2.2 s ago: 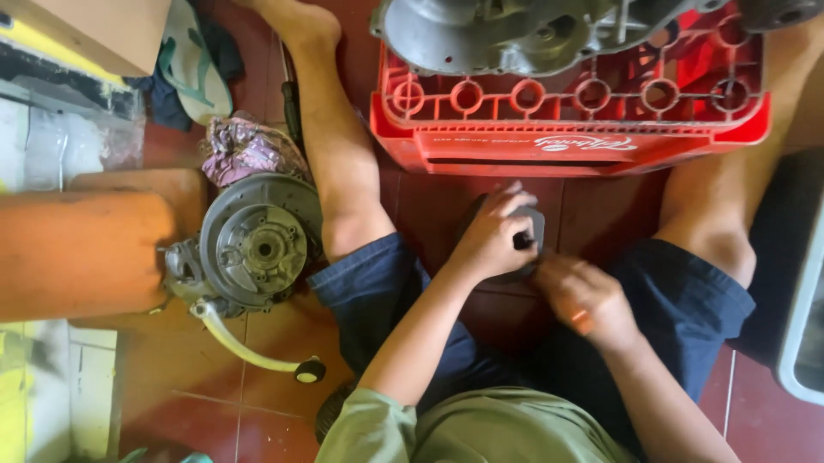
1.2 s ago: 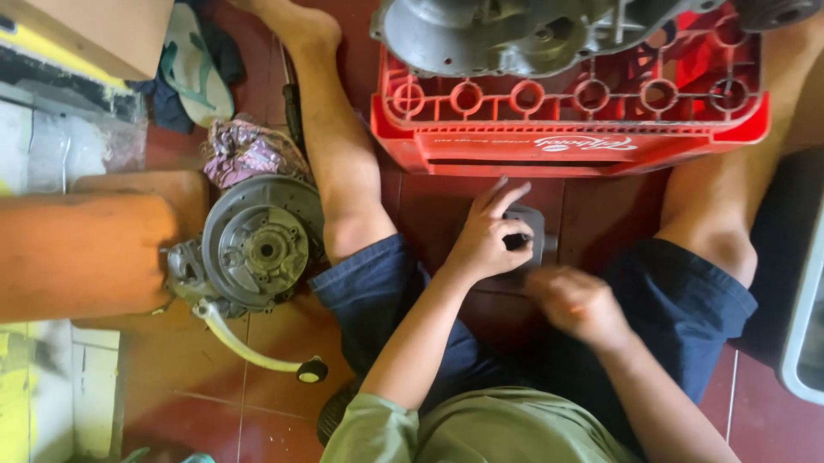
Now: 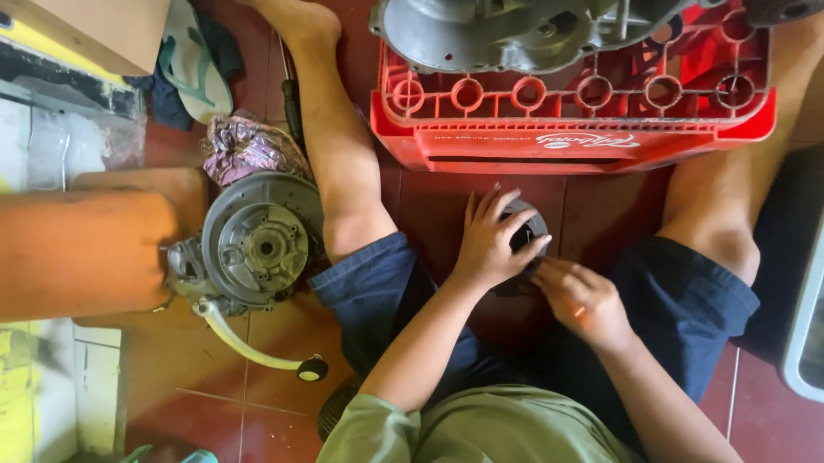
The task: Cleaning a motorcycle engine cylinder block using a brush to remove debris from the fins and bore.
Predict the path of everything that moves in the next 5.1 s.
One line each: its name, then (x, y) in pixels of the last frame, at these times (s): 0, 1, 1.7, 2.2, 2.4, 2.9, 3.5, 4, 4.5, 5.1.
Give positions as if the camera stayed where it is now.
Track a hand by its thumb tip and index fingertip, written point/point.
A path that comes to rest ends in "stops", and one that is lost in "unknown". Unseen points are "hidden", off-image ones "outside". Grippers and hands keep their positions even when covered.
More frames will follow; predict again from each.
finned gray engine cylinder block: (515, 243) (512, 245) (506, 253) (505, 252) (505, 253) (506, 256) (505, 258) (507, 250) (513, 258) (513, 258)
orange-handled paintbrush: (566, 296) (621, 259) (534, 246) (518, 250) (531, 246) (529, 253) (537, 258) (538, 256) (543, 262) (550, 268)
left hand: (543, 239)/(535, 214) (505, 210)/(512, 210) (495, 214)/(494, 204) (491, 214)/(492, 205) (491, 212)/(490, 204) (492, 211)/(491, 206) (505, 212)/(508, 206) (483, 206)/(482, 196) (529, 230)/(527, 221) (537, 241)/(532, 242)
right hand: (542, 276)/(540, 278) (579, 252)/(588, 243) (539, 249)/(540, 241) (510, 253)/(521, 242) (535, 233)/(537, 236) (525, 246)/(524, 247) (537, 244)/(527, 256) (551, 242)/(534, 256) (530, 247)/(528, 258) (532, 255)/(529, 264)

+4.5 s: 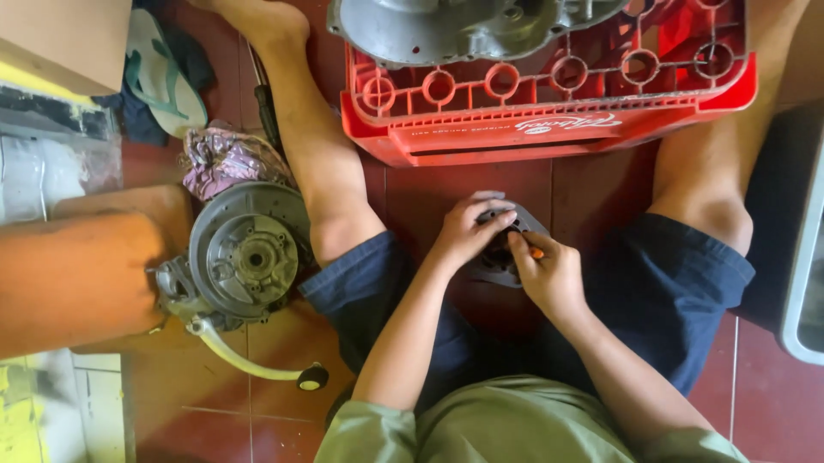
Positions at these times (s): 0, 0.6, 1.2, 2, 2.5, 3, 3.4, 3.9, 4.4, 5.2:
finned gray engine cylinder block: (501, 247) (501, 247) (507, 233) (509, 230) (500, 237) (497, 231) (505, 229) (504, 239) (509, 233) (509, 241)
orange-handled paintbrush: (529, 250) (537, 255) (535, 245) (544, 241) (540, 243) (529, 244) (542, 237) (545, 242) (548, 237) (548, 236)
left hand: (514, 218)/(513, 207) (524, 228)/(519, 229) (505, 212)/(496, 212) (501, 186)/(525, 220) (505, 201)/(528, 225) (483, 209)/(521, 210) (488, 206)/(521, 207) (518, 203)/(540, 218) (481, 204)/(522, 196) (503, 191)/(539, 195)
right hand: (515, 236)/(514, 246) (518, 244)/(516, 253) (531, 235)/(525, 242) (558, 227)/(545, 240) (540, 230)/(528, 240) (525, 235)/(517, 243) (553, 222)/(537, 237) (527, 230)/(521, 238) (559, 224)/(544, 236) (555, 218)/(540, 235)

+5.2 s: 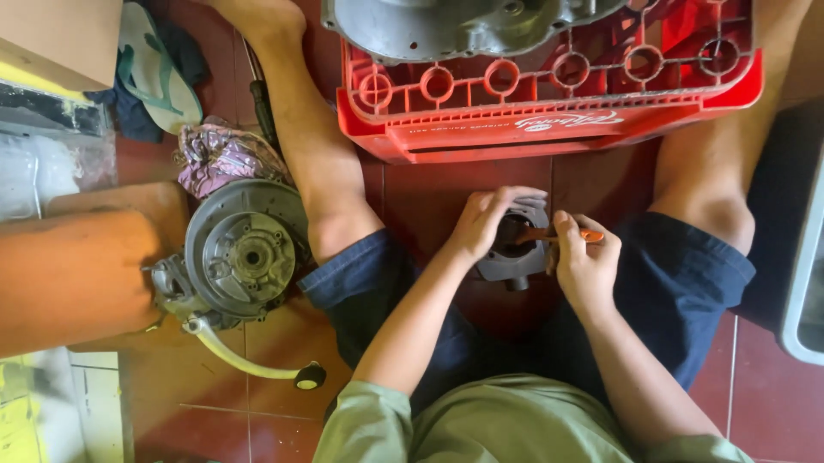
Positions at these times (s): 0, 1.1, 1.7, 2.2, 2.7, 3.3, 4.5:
left hand: (506, 189)/(545, 192) (480, 207)/(520, 206) (491, 210)/(527, 212) (513, 191)/(541, 228) (526, 185)/(561, 205) (500, 194)/(537, 193) (501, 207)/(543, 203)
right hand: (561, 216)/(545, 233) (547, 226)/(536, 244) (536, 232)/(535, 238) (559, 222)/(551, 252) (538, 230)/(536, 233) (559, 223)/(548, 234) (531, 233)/(533, 235)

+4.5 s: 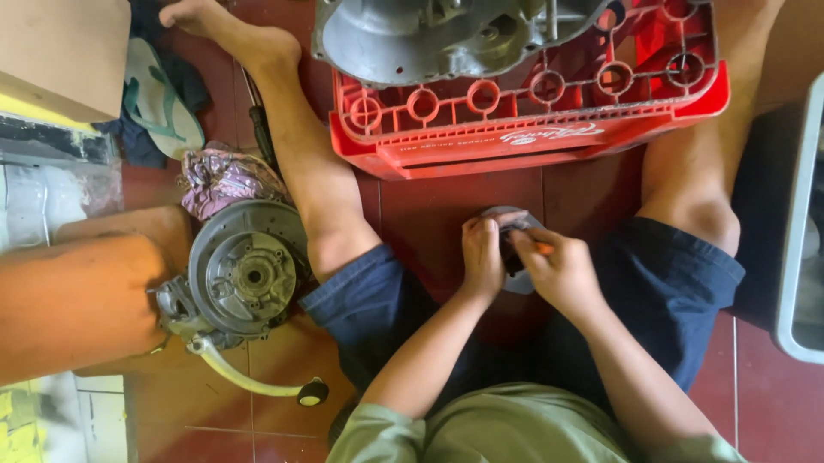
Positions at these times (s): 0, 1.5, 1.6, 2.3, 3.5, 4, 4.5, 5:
finned gray engine cylinder block: (511, 248) (508, 243) (507, 244) (507, 247) (486, 232) (489, 232) (494, 226) (494, 226)
orange-handled paintbrush: (537, 246) (568, 227) (565, 229) (556, 249) (519, 267) (576, 232) (575, 229) (573, 226)
left hand: (490, 219)/(529, 213) (503, 253)/(502, 208) (490, 248)/(500, 209) (486, 243)/(494, 205) (445, 213)/(446, 200) (464, 222)/(456, 196) (492, 218)/(488, 195) (489, 220)/(483, 202)
right hand: (519, 243)/(521, 245) (592, 193)/(591, 200) (590, 189)/(588, 204) (589, 201)/(575, 214) (550, 201)/(531, 238) (604, 211)/(584, 213) (538, 221)/(553, 232) (532, 220)/(549, 224)

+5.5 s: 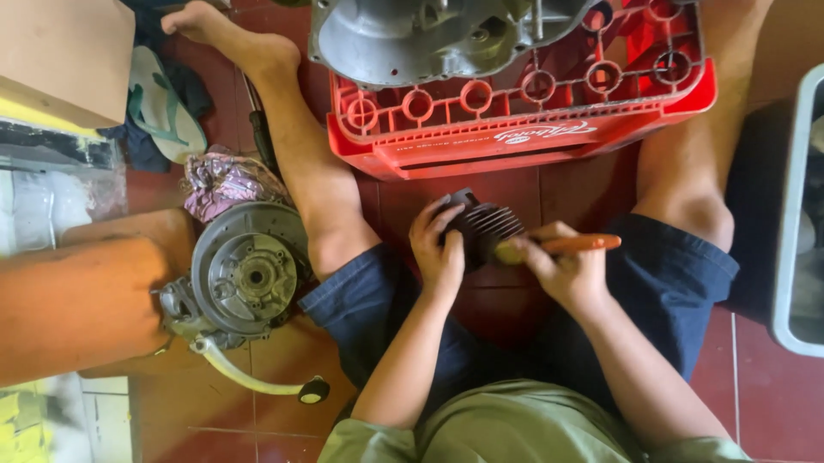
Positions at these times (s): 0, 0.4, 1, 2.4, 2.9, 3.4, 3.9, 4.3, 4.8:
orange-handled paintbrush: (554, 246) (552, 236) (533, 249) (582, 217) (545, 257) (573, 234) (560, 243) (570, 228) (584, 223)
left hand: (458, 231)/(466, 207) (458, 228)/(464, 204) (487, 214)/(489, 197) (487, 209)/(486, 196) (489, 214)/(484, 197) (498, 215)/(491, 196) (475, 222)/(477, 202) (461, 234)/(471, 210) (445, 237)/(458, 213)
right hand: (515, 245)/(527, 246) (519, 236)/(531, 235) (514, 246)/(525, 245) (552, 206)/(557, 223) (498, 251)/(509, 257) (540, 220)/(543, 213) (511, 246)/(520, 259) (535, 230)/(541, 224) (555, 221)/(563, 216)

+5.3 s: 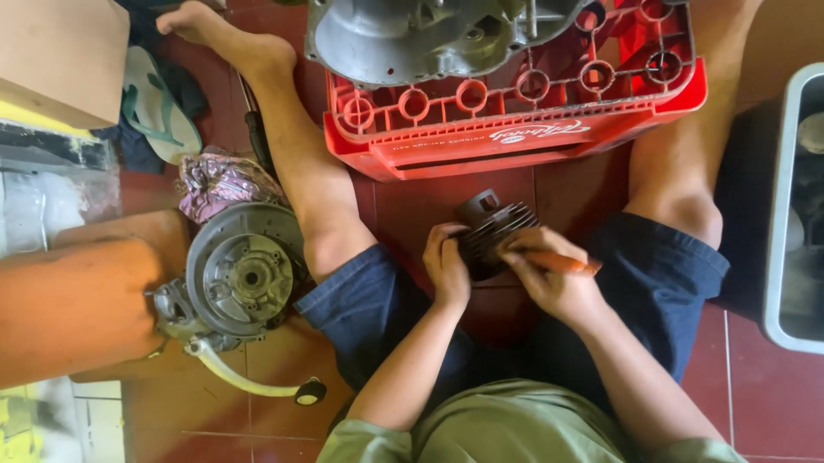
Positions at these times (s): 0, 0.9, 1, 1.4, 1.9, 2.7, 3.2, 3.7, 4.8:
orange-handled paintbrush: (546, 260) (591, 210) (568, 238) (536, 210) (531, 203) (569, 192) (562, 201) (569, 207) (571, 223)
left hand: (455, 241)/(471, 231) (469, 239)/(483, 225) (472, 238)/(486, 225) (476, 240)/(485, 225) (468, 233)/(469, 212) (452, 218)/(450, 211) (463, 222)/(464, 215) (487, 231)/(486, 216) (488, 274)/(483, 207)
right hand: (500, 254)/(512, 260) (566, 207)/(576, 204) (525, 237)/(531, 231) (507, 214)/(517, 210) (497, 216)/(506, 207) (534, 199)/(548, 191) (523, 203)/(533, 198) (539, 210)/(546, 205) (533, 229)/(537, 232)

